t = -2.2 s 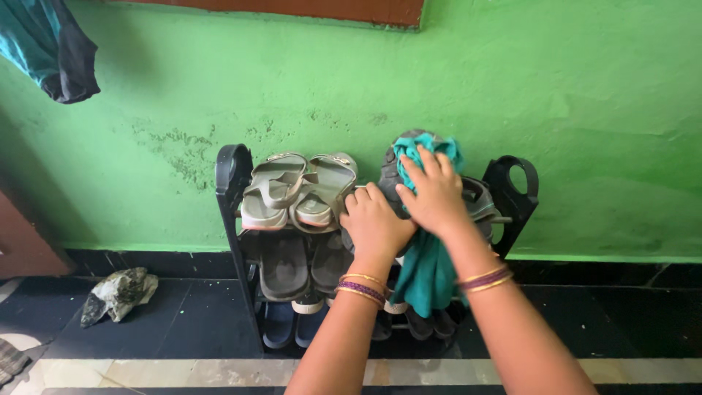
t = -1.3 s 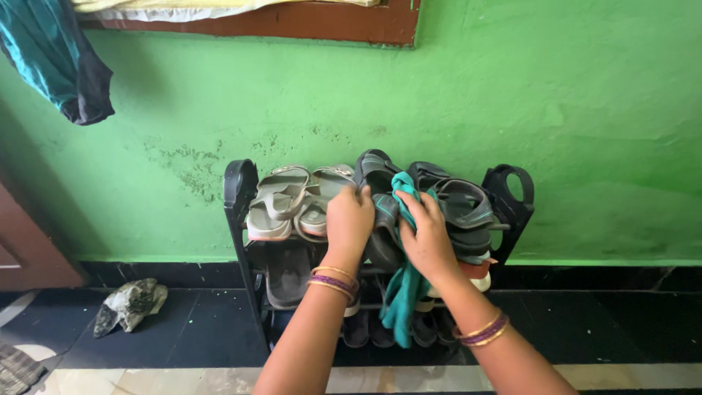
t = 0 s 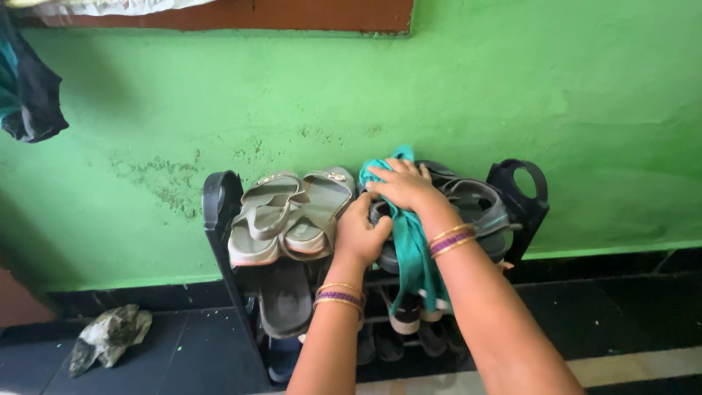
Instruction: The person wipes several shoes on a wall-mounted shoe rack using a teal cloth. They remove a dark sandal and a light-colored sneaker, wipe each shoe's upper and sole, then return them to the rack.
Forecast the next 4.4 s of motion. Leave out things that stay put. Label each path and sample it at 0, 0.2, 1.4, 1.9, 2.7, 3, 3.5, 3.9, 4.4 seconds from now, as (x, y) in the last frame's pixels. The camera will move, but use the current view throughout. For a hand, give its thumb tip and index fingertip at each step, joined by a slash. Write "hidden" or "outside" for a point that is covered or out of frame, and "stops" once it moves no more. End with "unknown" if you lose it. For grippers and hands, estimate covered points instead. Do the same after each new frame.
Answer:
teal cloth: (408, 236) (407, 238) (442, 217) (435, 273) (480, 227) (470, 246) (461, 274) (413, 393) outside
right hand: (363, 184)/(366, 160) (373, 195)/(376, 166) (480, 142)/(485, 135) (429, 209)/(447, 193) (576, 117)/(584, 124) (513, 174)/(517, 161) (534, 256)/(544, 249) (445, 367)/(446, 347) (471, 256)/(511, 223)

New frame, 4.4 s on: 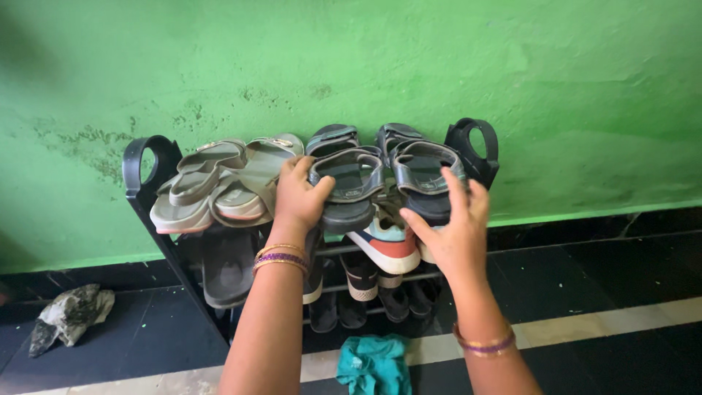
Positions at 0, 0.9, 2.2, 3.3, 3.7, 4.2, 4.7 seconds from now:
teal cloth: (374, 364) (374, 364) (374, 364) (361, 380) (382, 350) (415, 285) (397, 303)
dark gray strap sandal: (342, 178) (364, 175) (353, 181) stops
dark gray strap sandal: (421, 172) (436, 171) (430, 177) stops
white, blue and orange sneaker: (386, 239) (386, 239) (386, 239) (386, 241) (362, 265) (379, 302) (367, 284)
beige sandal with pink sole: (195, 187) (195, 187) (174, 183) (197, 195) stops
left hand: (330, 181)/(313, 159) (355, 174)/(340, 164) (205, 217)/(171, 204) (409, 266)/(379, 225) (376, 296)/(348, 274) (376, 375)/(359, 352) (368, 350)/(348, 337)
right hand: (410, 213)/(448, 176) (420, 206)/(451, 182) (250, 223)/(244, 200) (378, 372)/(376, 364) (418, 317)/(407, 301) (420, 278)/(426, 265) (399, 280)/(408, 265)

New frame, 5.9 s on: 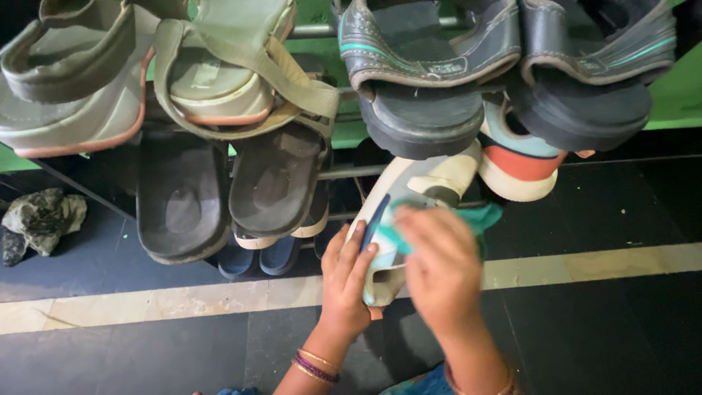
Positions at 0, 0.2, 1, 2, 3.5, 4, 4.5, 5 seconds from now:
teal cloth: (439, 222) (436, 226) (439, 271) (432, 268) (456, 216) (406, 248) (457, 204) (440, 267)
white, blue and orange sneaker: (406, 214) (403, 209) (413, 227) (397, 229) (363, 207) (359, 206) (394, 220) (397, 215)
left hand: (392, 304)/(373, 243) (389, 295)/(378, 249) (385, 287)/(391, 265) (388, 304)/(377, 254) (374, 272)/(314, 218) (353, 283)/(322, 244) (404, 311)/(369, 267) (399, 306)/(350, 226)
right hand: (412, 245)/(401, 223) (414, 234)/(401, 212) (480, 215)/(479, 184) (424, 215)/(426, 177) (482, 223)/(501, 194) (402, 301)/(387, 271) (438, 231)/(444, 205) (417, 287)/(421, 254)

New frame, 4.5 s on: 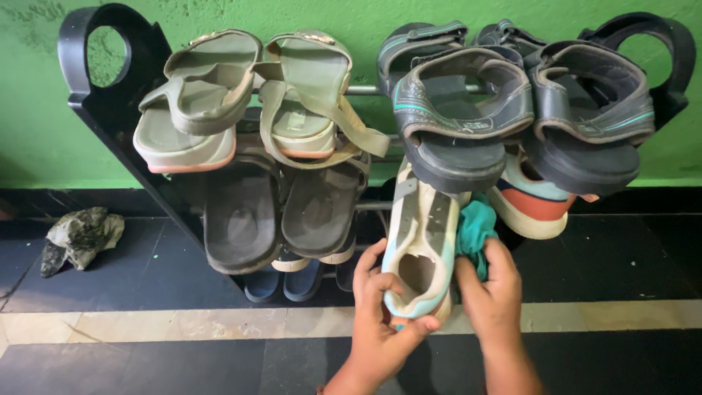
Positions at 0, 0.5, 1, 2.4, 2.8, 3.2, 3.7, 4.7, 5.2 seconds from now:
teal cloth: (475, 233) (461, 288) (480, 268) (468, 256) (463, 256) (460, 273) (433, 279) (471, 254) (472, 242)
white, blue and orange sneaker: (422, 241) (426, 236) (422, 234) (418, 231) (415, 228) (419, 231) (403, 236) (426, 252) (427, 247)
left hand: (431, 321)/(398, 282) (428, 315)/(384, 245) (432, 308)/(381, 251) (437, 307)/(395, 267) (429, 302)/(382, 266) (428, 303)/(378, 262) (414, 291)/(357, 243) (401, 296)/(401, 275) (396, 289)/(399, 275)
right hand: (459, 254)/(464, 232) (441, 302)/(445, 274) (452, 317)/(451, 294) (466, 267)/(470, 252) (457, 255)/(469, 243) (437, 295)/(451, 268) (413, 298)/(420, 285) (452, 267)/(459, 250) (447, 262)/(452, 238)

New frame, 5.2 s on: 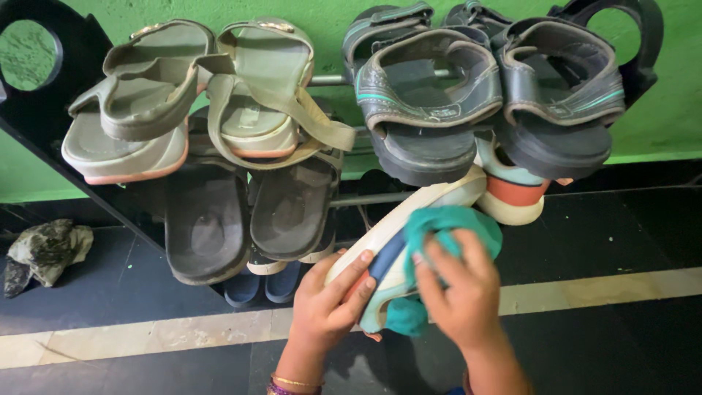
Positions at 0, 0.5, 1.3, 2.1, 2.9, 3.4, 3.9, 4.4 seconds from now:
teal cloth: (444, 236) (447, 278) (453, 270) (443, 266) (410, 279) (425, 273) (417, 289) (428, 285)
white, blue and orange sneaker: (400, 244) (403, 250) (384, 244) (398, 248) (391, 238) (394, 239) (395, 238) (383, 237)
left hand: (372, 289)/(372, 275) (364, 281)/(369, 279) (362, 285)/(343, 262) (391, 293)/(356, 253) (373, 284)/(347, 251) (373, 283)/(347, 251) (370, 278)/(351, 250) (389, 289)/(340, 250)
right hand: (420, 258)/(424, 233) (476, 219)/(484, 195) (498, 232)/(500, 229) (452, 253)/(437, 212) (427, 264)/(403, 223) (434, 259)/(413, 216) (438, 251)/(424, 203) (443, 263)/(427, 222)

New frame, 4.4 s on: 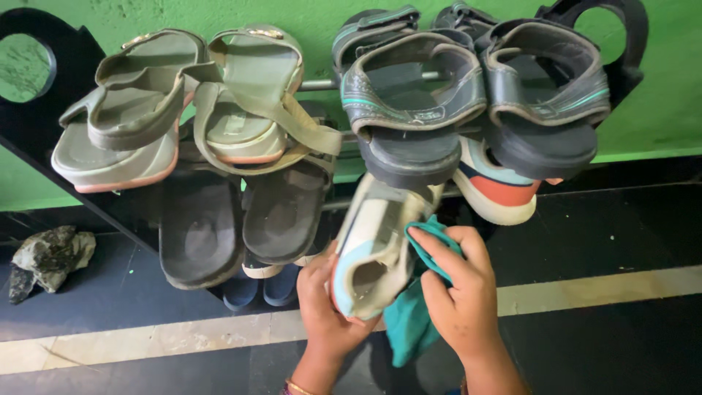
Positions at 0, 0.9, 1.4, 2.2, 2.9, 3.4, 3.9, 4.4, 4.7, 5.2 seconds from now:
teal cloth: (417, 291) (557, 317) (601, 300) (497, 300) (485, 271) (418, 261) (460, 241) (475, 254) (461, 235) (485, 223)
white, blue and orange sneaker: (376, 244) (381, 191) stops
white, blue and orange sneaker: (498, 187) (498, 187) (505, 182) (477, 207) (421, 271) (405, 267) (406, 278) (426, 283) (408, 286) (426, 284)
left hand: (381, 295)/(331, 257) (418, 192)/(351, 186) (577, 190)/(479, 141) (508, 260)/(467, 208) (394, 341)/(388, 284) (367, 311)/(379, 281) (367, 311)/(387, 285) (379, 323)/(400, 293) (376, 318)/(395, 289) (383, 322)/(403, 298)
right hand: (432, 268)/(415, 229) (579, 257)/(604, 206) (626, 249)/(666, 200) (515, 235)/(521, 192) (501, 222)/(512, 192) (419, 281)/(403, 262) (421, 284)/(402, 257) (498, 240)/(480, 203) (433, 279)/(413, 250) (507, 238)/(488, 208)

